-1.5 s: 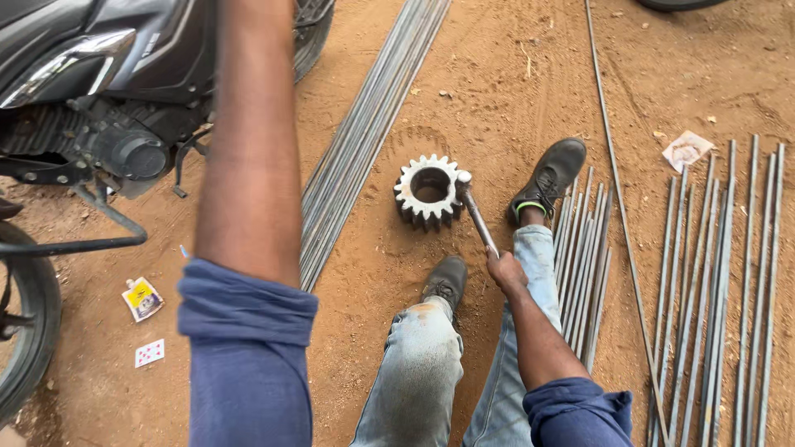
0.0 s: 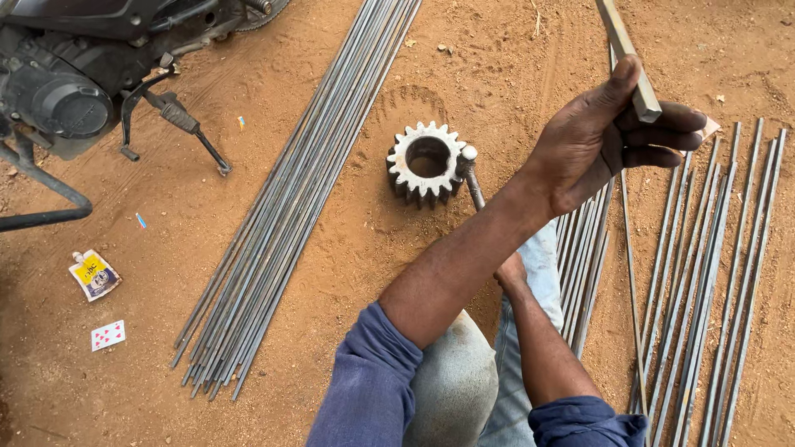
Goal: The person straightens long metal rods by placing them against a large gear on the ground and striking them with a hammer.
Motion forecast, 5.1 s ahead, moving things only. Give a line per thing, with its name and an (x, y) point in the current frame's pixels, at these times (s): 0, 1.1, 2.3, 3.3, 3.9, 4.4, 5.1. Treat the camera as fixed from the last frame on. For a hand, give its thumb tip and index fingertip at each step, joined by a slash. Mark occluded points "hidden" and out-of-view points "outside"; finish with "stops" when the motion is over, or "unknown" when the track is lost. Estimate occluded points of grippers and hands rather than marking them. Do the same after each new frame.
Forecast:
metal hammer: (477, 196) (518, 161) (481, 203) (477, 202) (488, 206) (500, 162) (476, 207)
long thin metal rod: (617, 35) (459, 140) (586, 91) (598, 54) (466, 128) (445, 159) (458, 135)
left hand: (611, 74)/(652, 121) (424, 250)/(424, 259) (584, 181)/(619, 137) (598, 109)/(616, 146) (442, 235)/(444, 249) (395, 315)/(395, 327) (424, 262)/(429, 270)
right hand: (485, 249)/(493, 261) (514, 222)/(507, 230) (495, 251)/(491, 238) (484, 257)/(483, 246) (496, 239)/(492, 260) (497, 223)/(492, 234) (483, 244)/(489, 256)

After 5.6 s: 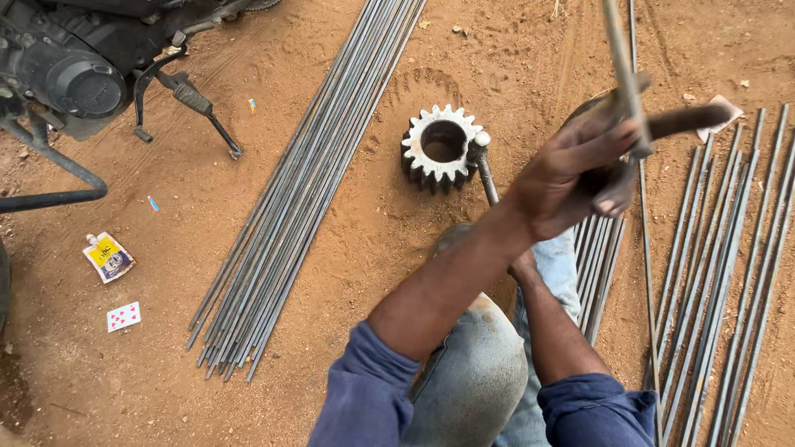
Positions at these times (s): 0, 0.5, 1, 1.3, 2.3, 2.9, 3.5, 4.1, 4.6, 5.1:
metal hammer: (488, 184) (491, 189) (489, 187) (486, 190) (514, 152) (487, 191) (484, 195) (499, 189) (531, 144) (497, 191)
long thin metal rod: (621, 60) (671, 34) (662, 23) (650, 28) (461, 134) (488, 102) (627, 35) (489, 106) (465, 148) (467, 132)
left hand: (622, 132)/(651, 73) (665, 91)/(709, 124) (654, 80)/(674, 145) (646, 88)/(668, 135) (427, 226)/(429, 237) (467, 200)/(473, 213) (613, 67)/(651, 90) (467, 203)/(471, 209) (418, 282)/(411, 276) (423, 263)/(418, 263)
right hand: (496, 224)/(497, 235) (496, 225)/(495, 236) (494, 224)/(494, 238) (494, 225)/(495, 240) (509, 207)/(505, 217) (495, 233)/(497, 241) (482, 244)/(483, 254) (508, 224)/(500, 245) (517, 201)/(509, 215) (503, 223)/(503, 247)

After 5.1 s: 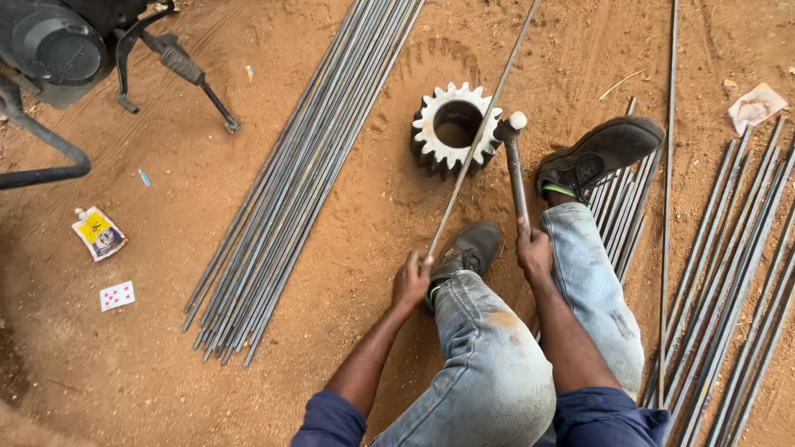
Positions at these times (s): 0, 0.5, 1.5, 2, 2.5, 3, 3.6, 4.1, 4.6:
metal hammer: (517, 180) (508, 178) (506, 179) (532, 147) (505, 172) (512, 205) (516, 221) stops
long thin metal rod: (489, 112) (653, 92) (781, 75) (479, 115) (477, 124) (450, 100) hidden hidden hidden
left hand: (430, 258)/(425, 256) (618, 181)/(639, 219) (741, 164)/outside (415, 274)/(418, 282) (414, 279)/(412, 292) (414, 285)/(418, 301) (273, 236)/(250, 221) (442, 96)/(436, 57) (372, 54)/(355, 60)
right hand: (521, 218)/(518, 243) (516, 225)/(515, 247) (513, 228)/(510, 248) (532, 204)/(522, 223) (511, 212)/(514, 220) (493, 239)/(498, 255) (535, 228)/(537, 219) (360, 423)/(381, 414) outside

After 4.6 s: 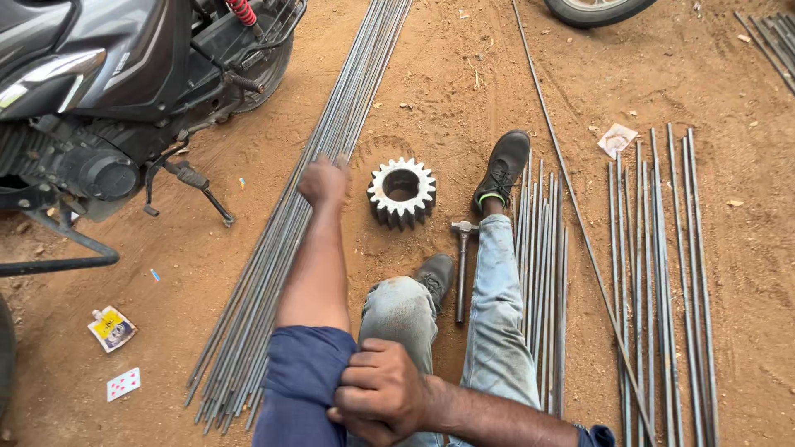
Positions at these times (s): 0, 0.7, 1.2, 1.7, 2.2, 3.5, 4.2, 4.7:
long thin metal rod: (574, 199) (574, 199) (574, 199) (574, 199) (585, 213) (403, 166) (416, 171) (517, 115)
left hand: (334, 161)/(324, 167) (492, 304)/(468, 287) (608, 418)/(594, 407) (548, 434)/(554, 388) (490, 307)/(485, 280) (338, 293)/(340, 303) (398, 285)/(401, 297) (512, 147)/(533, 164)
right hand: (337, 413)/(356, 402) (534, 103)/(530, 97) (550, 191)/(562, 182) (590, 331)/(621, 322) (631, 378)/(640, 377) (435, 250)/(436, 247) (443, 323)/(457, 323) (449, 327)/(451, 316)

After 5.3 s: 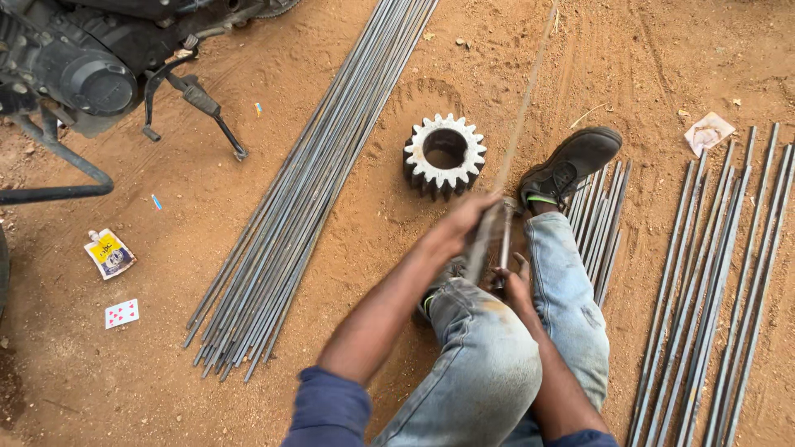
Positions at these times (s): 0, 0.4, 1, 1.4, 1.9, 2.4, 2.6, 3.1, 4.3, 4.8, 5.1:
metal hammer: (506, 242) (504, 236) (508, 246) (516, 174) (511, 145) (493, 180) (492, 187) (493, 194) stops
long thin metal rod: (518, 124) (451, 180) (441, 209) (416, 219) (410, 220) (416, 218) (430, 188) (453, 162) (569, 113) (679, 113) (681, 107)
left hand: (495, 191)/(503, 206) (349, 377)/(349, 371) (418, 251)/(414, 255) (385, 267)/(382, 264) (373, 277)/(373, 280) (365, 299)/(364, 298) (401, 249)/(385, 236) (420, 246)/(415, 235) (568, 200)/(577, 218) (681, 145)/(712, 179) (680, 146)/(725, 162)
right hand: (497, 269)/(513, 251) (495, 259)/(506, 249) (514, 252)/(495, 265) (517, 227)/(511, 231) (513, 194)/(512, 191) (505, 216)/(512, 216) (503, 224)/(513, 226) (502, 225)/(509, 229) (508, 229)/(504, 233) stops

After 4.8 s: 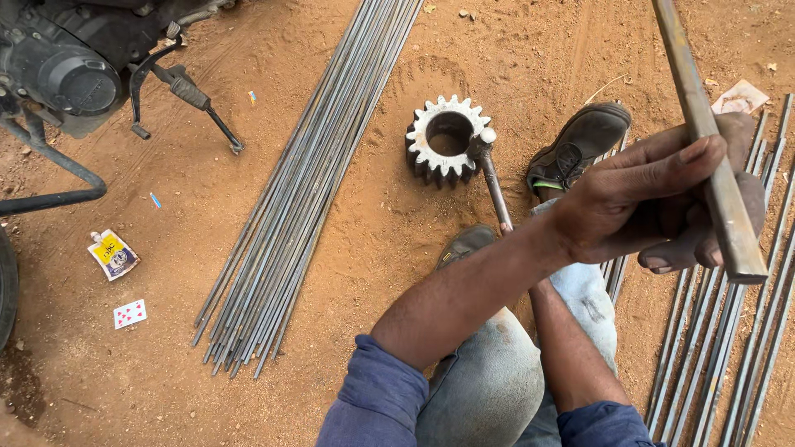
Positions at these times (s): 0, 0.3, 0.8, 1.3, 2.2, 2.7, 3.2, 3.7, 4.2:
metal hammer: (494, 189) (495, 182) (504, 194) (529, 134) (504, 175) (496, 142) (505, 174) (507, 178) (523, 147)
long thin metal rod: (693, 99) (696, 94) (477, 127) (470, 144) (609, 118) (540, 116) (443, 168) (450, 178) (411, 233)
left hand: (690, 147)/(726, 186) (689, 146)/(742, 165) (438, 246)/(439, 257) (414, 277)/(417, 288) (598, 127)/(627, 154) (521, 143)/(540, 158) (360, 360)/(358, 360) (433, 212)/(435, 217) (364, 321)/(366, 329)
right hand: (520, 223)/(512, 228) (521, 221)/(512, 226) (514, 216)/(506, 236) (525, 193)/(519, 200) (507, 219)/(507, 228) (508, 221)/(508, 232) (512, 205)/(511, 220) (519, 207)/(513, 227) (528, 193)/(518, 211)

